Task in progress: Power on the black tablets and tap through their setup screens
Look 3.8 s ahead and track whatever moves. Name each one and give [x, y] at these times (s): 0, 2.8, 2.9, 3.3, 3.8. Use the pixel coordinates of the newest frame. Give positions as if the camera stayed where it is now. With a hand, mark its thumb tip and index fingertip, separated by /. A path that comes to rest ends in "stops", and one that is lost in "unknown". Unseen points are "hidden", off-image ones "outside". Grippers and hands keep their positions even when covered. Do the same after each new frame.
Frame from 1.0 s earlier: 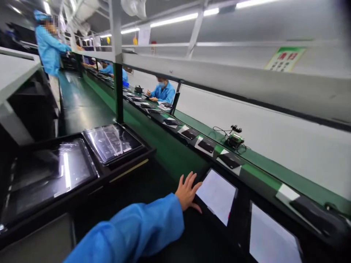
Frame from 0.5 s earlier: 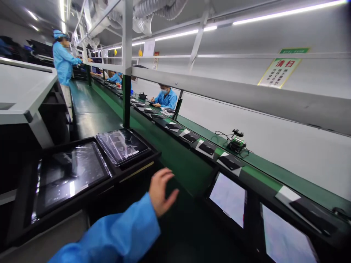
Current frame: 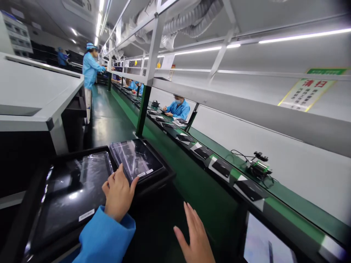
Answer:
right hand: [177, 227]/[184, 205] outside outside outside outside

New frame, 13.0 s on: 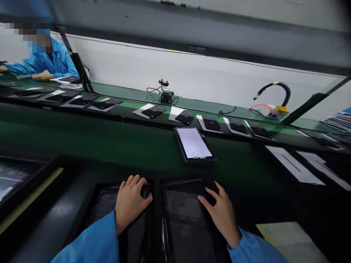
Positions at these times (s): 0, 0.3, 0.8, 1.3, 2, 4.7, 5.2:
black tray with two tablets: [157, 223] [157, 225] [165, 226] stops
left hand: [148, 190]/[146, 187] [148, 191]/[147, 188] [110, 205]/[111, 186] [93, 212]/[95, 192] [123, 221]/[113, 186] unknown
right hand: [201, 194]/[204, 188] [202, 193]/[205, 190] [214, 194]/[207, 189] [223, 200]/[214, 191] [219, 202]/[218, 189] outside/[211, 241] [201, 211]/[199, 198]

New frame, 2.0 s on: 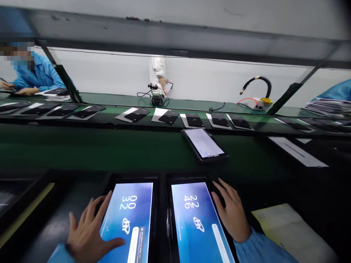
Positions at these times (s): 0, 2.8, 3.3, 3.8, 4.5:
clear protective film: [199, 223] [199, 223] [199, 223] [199, 239] [240, 253]
right hand: [214, 196]/[212, 184] [218, 258]/[209, 235] [197, 207]/[195, 195] [173, 180]/[174, 181] [246, 248]/[256, 259]

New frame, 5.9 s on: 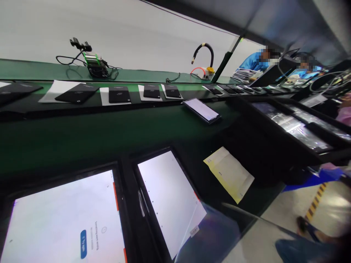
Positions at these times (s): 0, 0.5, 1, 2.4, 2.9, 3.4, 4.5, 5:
clear protective film: [66, 223] [66, 223] [64, 252] hidden hidden hidden hidden hidden

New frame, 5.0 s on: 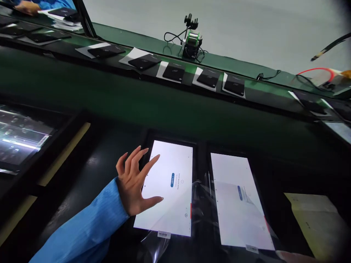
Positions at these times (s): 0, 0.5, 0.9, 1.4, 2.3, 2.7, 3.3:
left hand: [162, 196]/[159, 158] [155, 184]/[159, 159] [159, 184]/[156, 167] [156, 158]/[157, 148] [154, 151]/[154, 141] [153, 151]/[154, 142] [154, 146]/[153, 140]

